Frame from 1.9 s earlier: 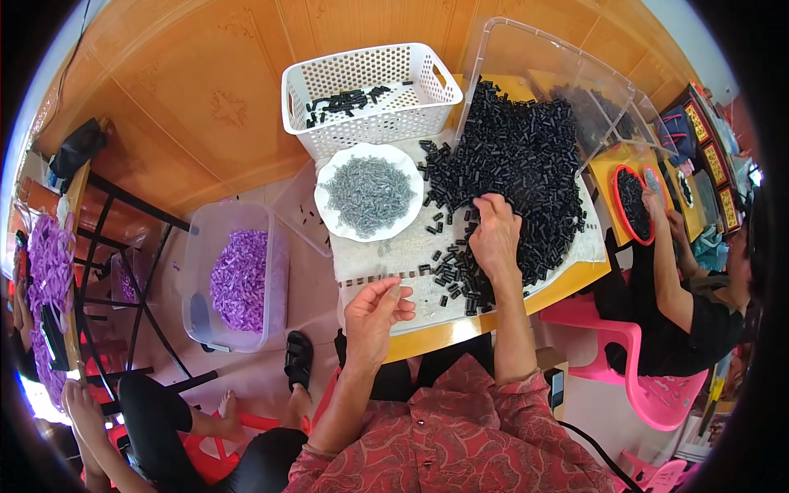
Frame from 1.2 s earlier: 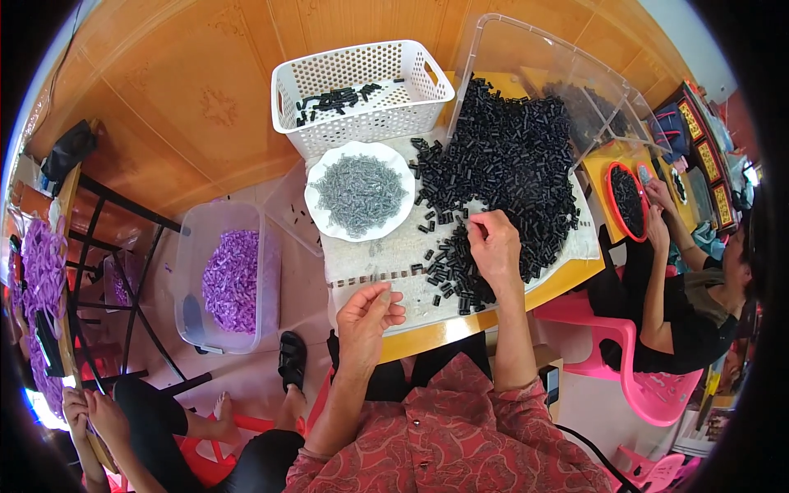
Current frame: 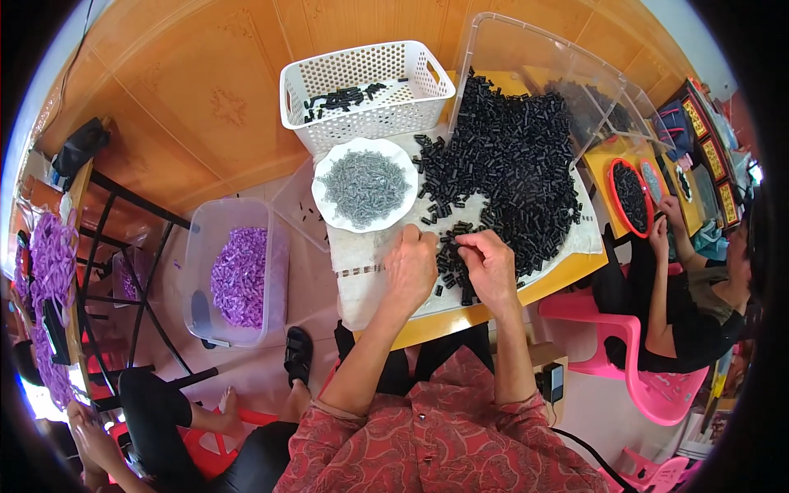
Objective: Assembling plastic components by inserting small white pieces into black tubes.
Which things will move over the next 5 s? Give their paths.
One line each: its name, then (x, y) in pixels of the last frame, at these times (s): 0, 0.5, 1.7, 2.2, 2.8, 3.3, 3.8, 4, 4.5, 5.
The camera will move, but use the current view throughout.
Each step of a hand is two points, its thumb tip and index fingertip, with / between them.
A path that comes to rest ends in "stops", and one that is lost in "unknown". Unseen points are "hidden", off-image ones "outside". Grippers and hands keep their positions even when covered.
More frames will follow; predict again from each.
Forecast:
black plastic tube: hidden (445, 275) (392, 296) (393, 297) (391, 295) (387, 296) (397, 302) (403, 310) (388, 302) (390, 305)
small translucent white insert: hidden hidden hidden hidden (399, 263) (389, 308) (395, 311) hidden hidden hidden
left hand: (430, 248)/(430, 241) (419, 258)/(420, 247) (386, 300)/(390, 283) (388, 303)/(391, 285) (388, 303)/(387, 284) (378, 302)/(380, 285) (388, 307)/(391, 292) (394, 313)/(398, 300) (378, 308)/(381, 294) (380, 312)/(384, 292)
right hand: (464, 251)/(462, 239) (450, 281)/(451, 266) (428, 282)/(427, 275) (395, 258)/(389, 253) (405, 269)/(410, 264) (397, 308)/(399, 304) (400, 314)/(403, 309) (407, 320)/(413, 315) (439, 290)/(439, 284) (433, 297)/(433, 289)

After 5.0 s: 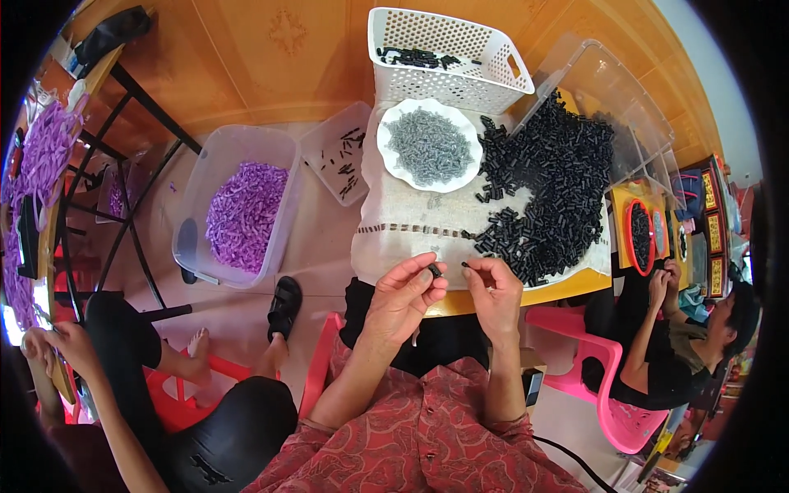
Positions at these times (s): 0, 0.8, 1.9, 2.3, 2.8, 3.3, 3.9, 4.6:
black plastic tube: (434, 270) (436, 273) (434, 271) (434, 271) (435, 273) (441, 281) stops
black plastic tube: (465, 264) (445, 283) (438, 280) (439, 280) (439, 281) (442, 291) stops
left hand: (422, 275)/(430, 255) (425, 278)/(432, 260) (423, 277)/(430, 262) (424, 278)/(431, 263) (428, 280)/(433, 263) (429, 281)/(433, 260) stops
right hand: (469, 272)/(471, 265) (446, 293)/(453, 285) (438, 289)/(448, 284) (439, 288)/(448, 284) (441, 287)/(451, 285) (443, 294)/(452, 268) (445, 293)/(454, 277) (445, 291)/(453, 277)

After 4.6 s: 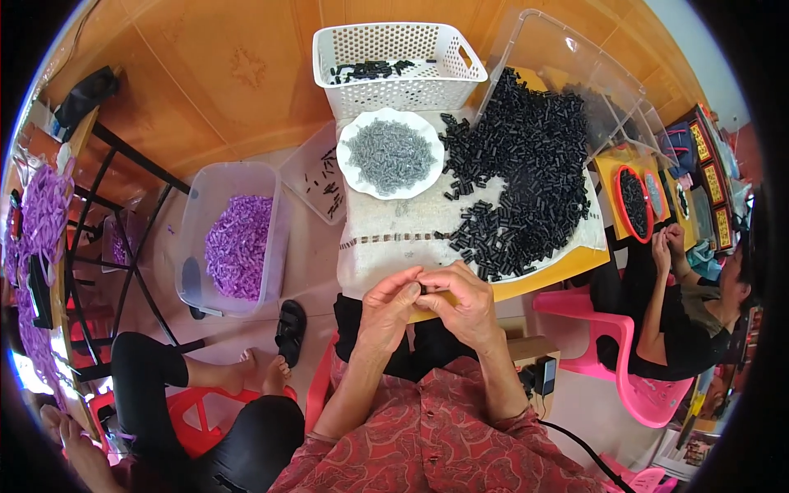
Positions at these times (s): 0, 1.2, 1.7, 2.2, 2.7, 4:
black plastic tube: hidden hidden hidden hidden (453, 243) (409, 275)
left hand: (414, 288)/(417, 270) (367, 166)/(373, 158) (402, 257)/(407, 248) (410, 268)/(415, 260) (423, 280)/(427, 271) (404, 281)/(408, 263)
right hand: (424, 295)/(429, 281) (485, 239)/(486, 232) (485, 219)/(484, 208) (479, 222)/(477, 209) (462, 252)/(463, 243) (429, 249)/(428, 244)

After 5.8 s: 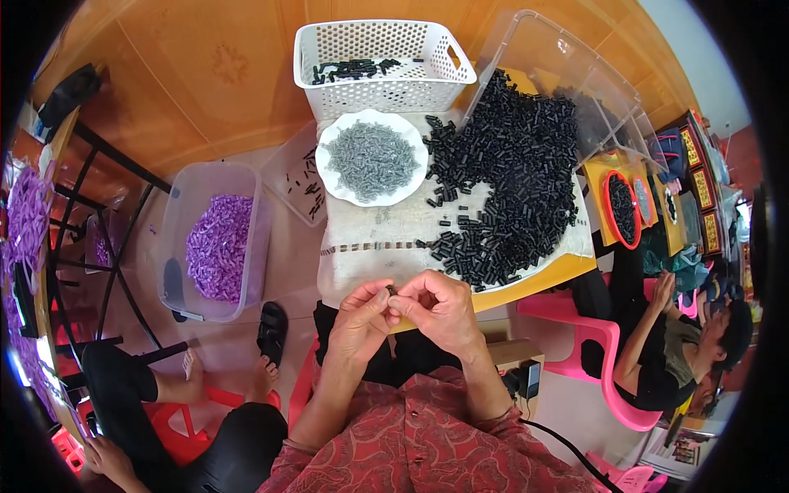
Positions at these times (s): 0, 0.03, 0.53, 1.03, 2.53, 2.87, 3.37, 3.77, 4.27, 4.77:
black plastic tube: hidden hidden (469, 211) (448, 219) (402, 294) stops
right hand: (396, 299)/(403, 295) (396, 299)/(403, 296) (464, 209)/(472, 209) (456, 222)/(459, 214) (405, 301)/(410, 292) (406, 302)/(411, 293) (403, 306)/(408, 299) (402, 304)/(409, 294) (401, 302)/(406, 297) (401, 304)/(407, 301)

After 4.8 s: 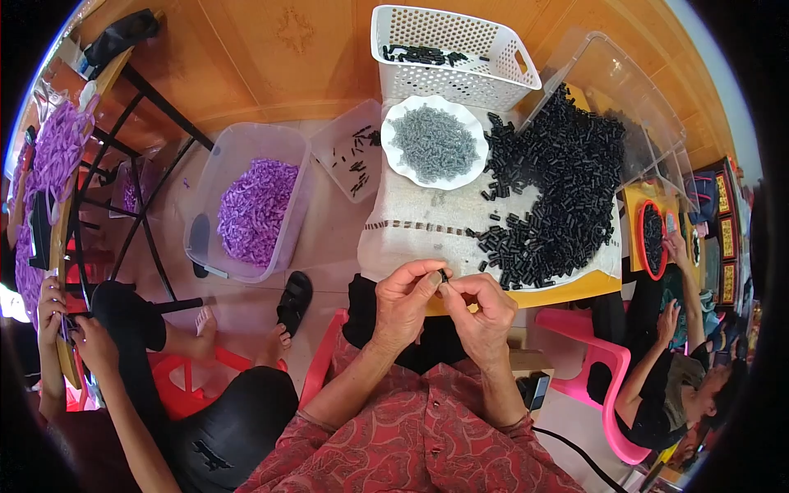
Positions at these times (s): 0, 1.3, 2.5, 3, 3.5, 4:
black plastic tube: (441, 272) (444, 277) (447, 280) (451, 281) (454, 283) (448, 283)
left hand: (435, 278)/(440, 264) (435, 280)/(443, 268) (435, 282)/(446, 258) (446, 298)/(449, 267) (438, 285)/(449, 264) (436, 284)/(443, 257)

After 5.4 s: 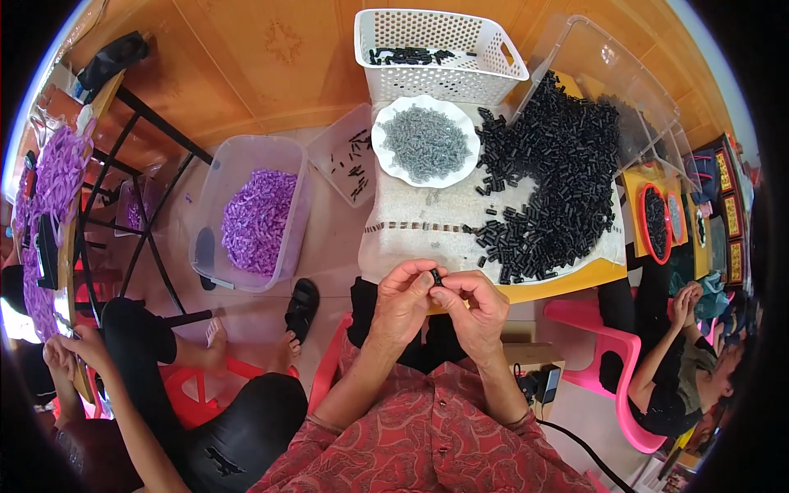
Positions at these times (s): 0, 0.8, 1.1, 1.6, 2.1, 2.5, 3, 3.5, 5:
black plastic tube: (435, 274) (436, 274) (436, 274) (441, 278) (439, 276) (437, 277) (437, 275) hidden (448, 286)
left hand: (423, 277)/(431, 264) (427, 277)/(432, 262) (426, 276)/(431, 261) (432, 283)/(434, 267) (431, 278)/(441, 269) (428, 276)/(443, 270) (427, 276)/(443, 267) (426, 276)/(443, 279) (446, 304)/(453, 265)
right hand: (436, 292)/(446, 282) (439, 284)/(455, 257) (441, 283)/(449, 262) (456, 274)/(449, 264) (451, 279)/(448, 265) (465, 273)/(444, 261) (448, 284)/(446, 259) (448, 287)/(447, 265) (446, 296)/(454, 277)

